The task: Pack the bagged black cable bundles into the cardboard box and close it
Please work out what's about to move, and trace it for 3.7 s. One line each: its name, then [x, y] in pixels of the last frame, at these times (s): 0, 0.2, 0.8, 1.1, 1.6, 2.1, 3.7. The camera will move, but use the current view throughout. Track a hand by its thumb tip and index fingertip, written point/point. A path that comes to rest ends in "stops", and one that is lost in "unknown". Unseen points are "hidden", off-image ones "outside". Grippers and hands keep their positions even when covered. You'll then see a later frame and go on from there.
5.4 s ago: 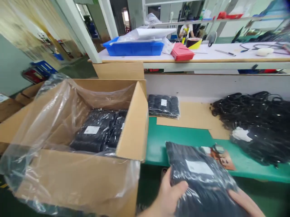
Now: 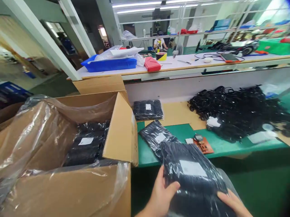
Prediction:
bagged black cable bundle: [193, 178] [175, 142] [164, 136] [163, 137] [162, 142] [159, 144] [159, 144]
left hand: [177, 182]/[169, 164] [164, 150]/[156, 143] [159, 145]/[154, 146] [162, 151]/[151, 148] [166, 174]/[160, 163] outside/[59, 208] [39, 208]/[52, 199]
right hand: [215, 188]/[206, 178] [188, 145]/[181, 142] [172, 134]/[171, 134] [170, 132]/[171, 129] [161, 141]/[159, 133] outside/[86, 194] [85, 162]/[92, 161]

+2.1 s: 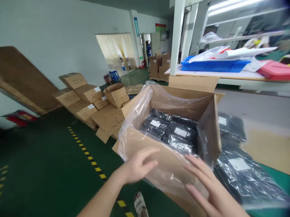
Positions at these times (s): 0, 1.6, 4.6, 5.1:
left hand: [155, 166]/[159, 155] [134, 145]/[138, 145] [145, 122]/[148, 122] [144, 124]/[144, 119]
right hand: [180, 183]/[177, 161] [154, 135]/[157, 137] unknown

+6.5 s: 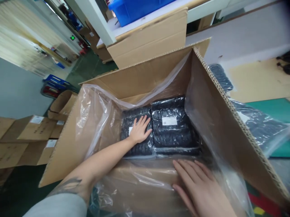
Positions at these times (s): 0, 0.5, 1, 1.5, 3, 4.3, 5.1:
bagged black cable bundle: [172, 125] [173, 126] [171, 126] [170, 126] [175, 129] [175, 131] [173, 129]
left hand: [151, 130]/[150, 119] [177, 153]/[176, 153] [176, 150]/[187, 142] [181, 154]/[190, 145] [186, 124]/[183, 110] [187, 124]/[184, 111] [174, 132]/[175, 118]
right hand: [179, 183]/[175, 166] [196, 187]/[189, 172] [199, 187]/[195, 172] [199, 185]/[195, 172] [190, 183]/[189, 170] [188, 169]/[186, 171] [186, 168]/[189, 178]

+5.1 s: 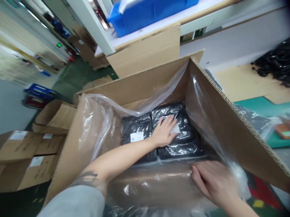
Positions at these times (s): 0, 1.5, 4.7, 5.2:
left hand: [176, 135]/[176, 121] [188, 143]/[188, 127] [162, 118]/[162, 122] unknown

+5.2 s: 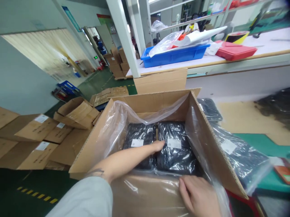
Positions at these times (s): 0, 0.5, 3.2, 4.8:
bagged black cable bundle: [238, 156] [238, 156] [241, 149] [253, 174]
right hand: [183, 181]/[184, 188] [184, 178]/[186, 188] [257, 145]/[254, 144] [273, 183]/[263, 182]

